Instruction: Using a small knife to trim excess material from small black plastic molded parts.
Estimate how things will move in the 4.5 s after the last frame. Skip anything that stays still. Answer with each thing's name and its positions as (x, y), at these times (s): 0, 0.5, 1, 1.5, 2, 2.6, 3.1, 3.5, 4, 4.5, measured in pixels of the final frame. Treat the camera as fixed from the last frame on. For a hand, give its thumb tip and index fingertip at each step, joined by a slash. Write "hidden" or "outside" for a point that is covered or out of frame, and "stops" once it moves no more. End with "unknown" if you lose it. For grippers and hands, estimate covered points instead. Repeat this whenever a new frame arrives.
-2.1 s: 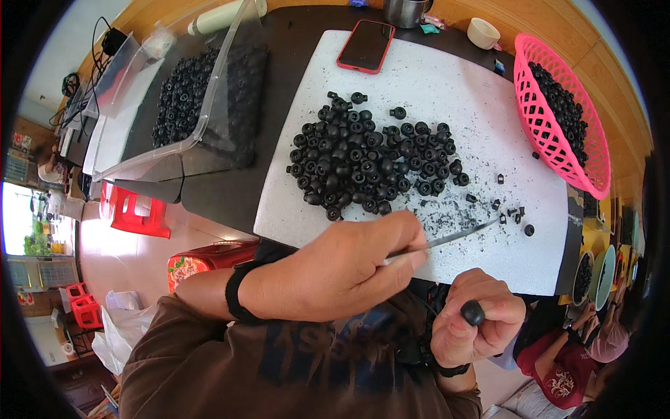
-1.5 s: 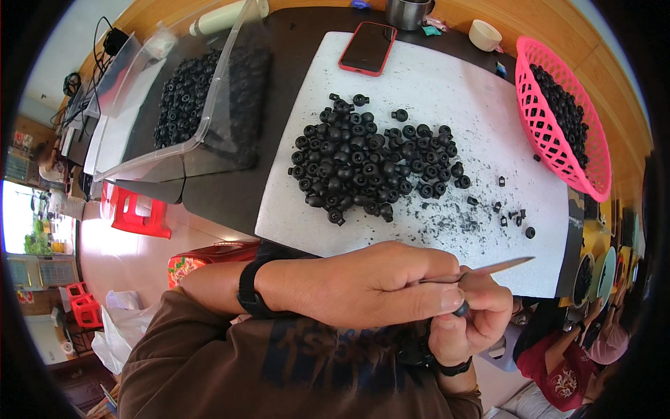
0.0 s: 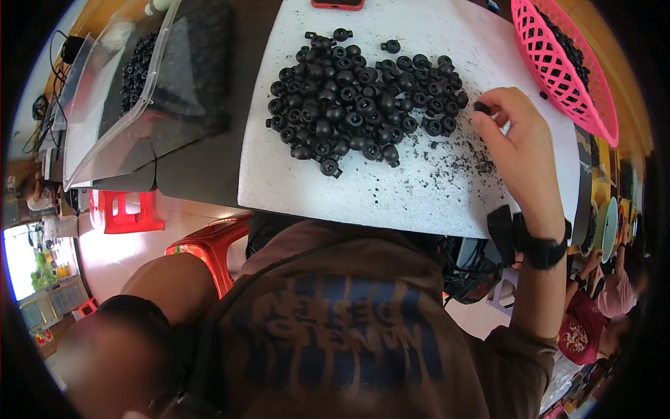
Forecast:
small knife: hidden hidden (440, 228) (459, 265) (456, 268) (466, 190) (498, 205) (390, 69) (365, 30) (354, 15)
black plastic ball part: (483, 109) (471, 222) (485, 218) (485, 243) (476, 252) (512, 277) (496, 260) (599, 87) hidden hidden
right hand: (484, 119)/(487, 105) (479, 231)/(467, 195) (486, 235)/(476, 203) (483, 262)/(485, 227) (466, 270)/(472, 239) (487, 300)/(506, 261) (469, 276)/(506, 241) (596, 93)/(604, 88) (454, 141)/(459, 118) (450, 147)/(452, 120)

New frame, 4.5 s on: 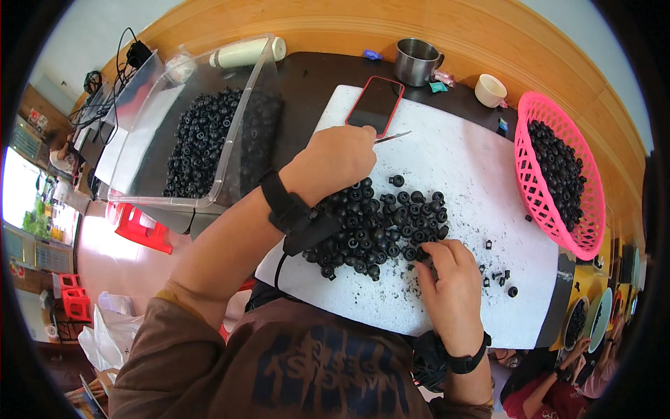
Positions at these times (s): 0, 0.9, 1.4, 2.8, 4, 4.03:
small knife: (377, 141) (373, 137) (430, 264) (397, 358) (448, 350) (451, 352)
black plastic ball part: (422, 252) (421, 266) (430, 267) (407, 350) (439, 371) (439, 368)
left hand: (363, 151)/(363, 139) (360, 149)/(358, 138) (414, 288)/(412, 271) (376, 352)/(381, 338) (432, 377)/(420, 366) (438, 377)/(425, 365)
right hand: (425, 267)/(430, 247) (424, 275)/(430, 265) (444, 279)/(443, 268) (409, 362)/(421, 341) (438, 377)/(451, 360) (441, 377)/(452, 360)

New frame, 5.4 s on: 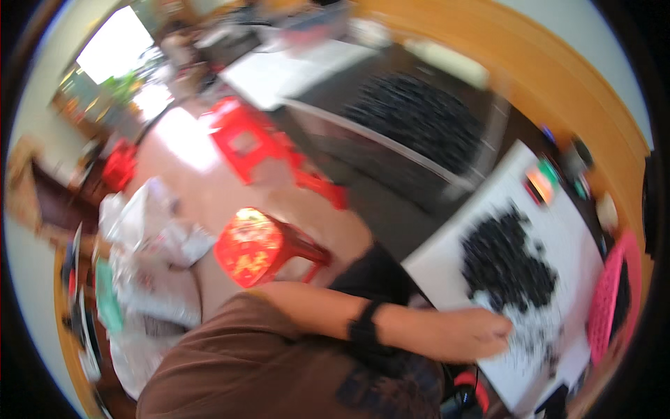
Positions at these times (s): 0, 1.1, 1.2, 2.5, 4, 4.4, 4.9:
small knife: hidden (512, 342) (510, 347) (508, 356) (508, 350) (513, 352) (510, 335)
black plastic ball part: hidden (531, 350) (528, 353) (510, 371) (519, 393) (509, 390) (582, 375)
left hand: (501, 348)/(490, 347) (501, 349)/(494, 347) (503, 353)/(498, 350) (496, 370)/(501, 371) (491, 353)/(494, 344) (506, 368)/(495, 368) (499, 353)/(484, 356)

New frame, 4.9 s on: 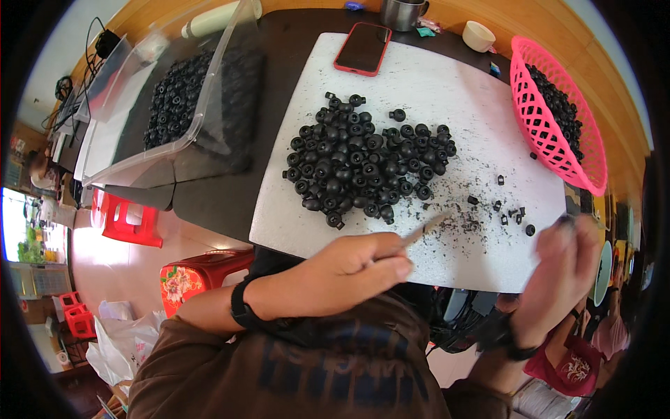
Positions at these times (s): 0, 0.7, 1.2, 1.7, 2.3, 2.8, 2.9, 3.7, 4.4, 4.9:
small knife: (414, 236) (375, 228) (412, 220) (417, 235) (422, 284) (437, 309) (437, 309) (423, 259) (447, 277) (429, 301)
black plastic ball part: (440, 168) (438, 168) (443, 248) (430, 286) (451, 293) (450, 301) (450, 301) (455, 315) (440, 309) (445, 289)
left hand: (411, 267)/(401, 276) (382, 254)/(374, 266) (412, 257)/(402, 255) (427, 260)/(418, 282) (395, 294)/(395, 284) (414, 309)/(408, 294) (414, 310)/(408, 294) (415, 283)/(404, 284) (433, 304)/(420, 311) (409, 295)/(404, 285)
right hand: (559, 239)/(569, 220) (447, 180)/(446, 162) (440, 267)/(449, 241) (418, 297)/(435, 272) (433, 307)/(459, 281) (430, 315)/(459, 294) (434, 314)/(459, 298) (433, 329)/(465, 307) (419, 322)/(450, 299) (425, 313)/(458, 288)

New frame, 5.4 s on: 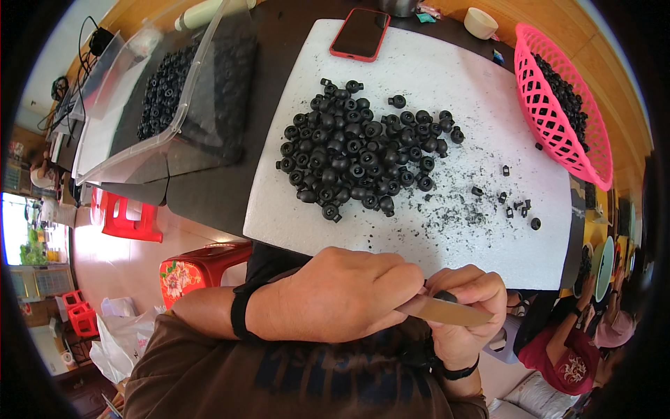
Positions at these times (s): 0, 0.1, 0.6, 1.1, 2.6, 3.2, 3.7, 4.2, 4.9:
small knife: (429, 308) (430, 301) (375, 241) (374, 249) (413, 275) (426, 310) (421, 261) (449, 291) hidden
black plastic ball part: (445, 297) (442, 299) (612, 135) hidden hidden hidden hidden hidden hidden
black plastic ball part: (425, 183) (425, 183) (425, 183) (425, 184) (444, 294) (439, 300) (440, 339) (444, 325) hidden
left hand: (413, 303)/(404, 290) (411, 304)/(404, 289) (364, 251)/(359, 253) (362, 264)/(355, 260) (394, 292)/(390, 288) (409, 305)/(401, 294) (383, 269)/(385, 262) (423, 331)/(408, 326) unknown
right hand: (415, 323)/(458, 294) (414, 327)/(457, 297) (608, 135)/(611, 129) (435, 203)/(435, 184) (422, 309)/(443, 277) (422, 326)/(446, 295) (430, 346)/(436, 337) (415, 339)/(448, 312) (517, 134)/(529, 110)

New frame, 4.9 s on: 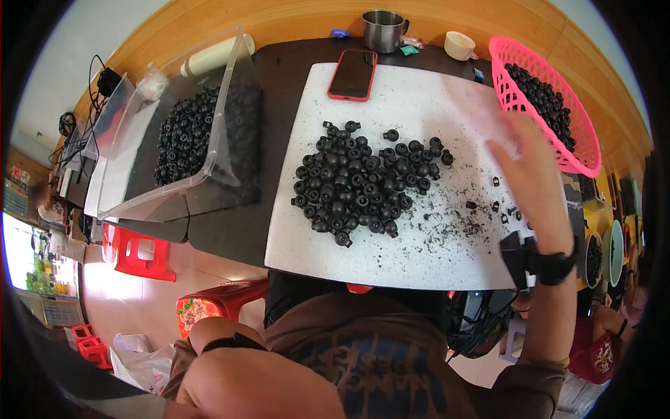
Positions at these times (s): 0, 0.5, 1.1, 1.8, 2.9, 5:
small knife: hidden hidden hidden (447, 292) (434, 309) (320, 239)
black plastic ball part: (447, 158) (446, 153) (467, 229) (447, 289) (442, 299) hidden
right hand: (499, 146)/(507, 122) (453, 163)/(457, 151) (473, 230)/(472, 222) (463, 295)/(447, 270) (443, 320)/(450, 288) (441, 159)/(434, 144)

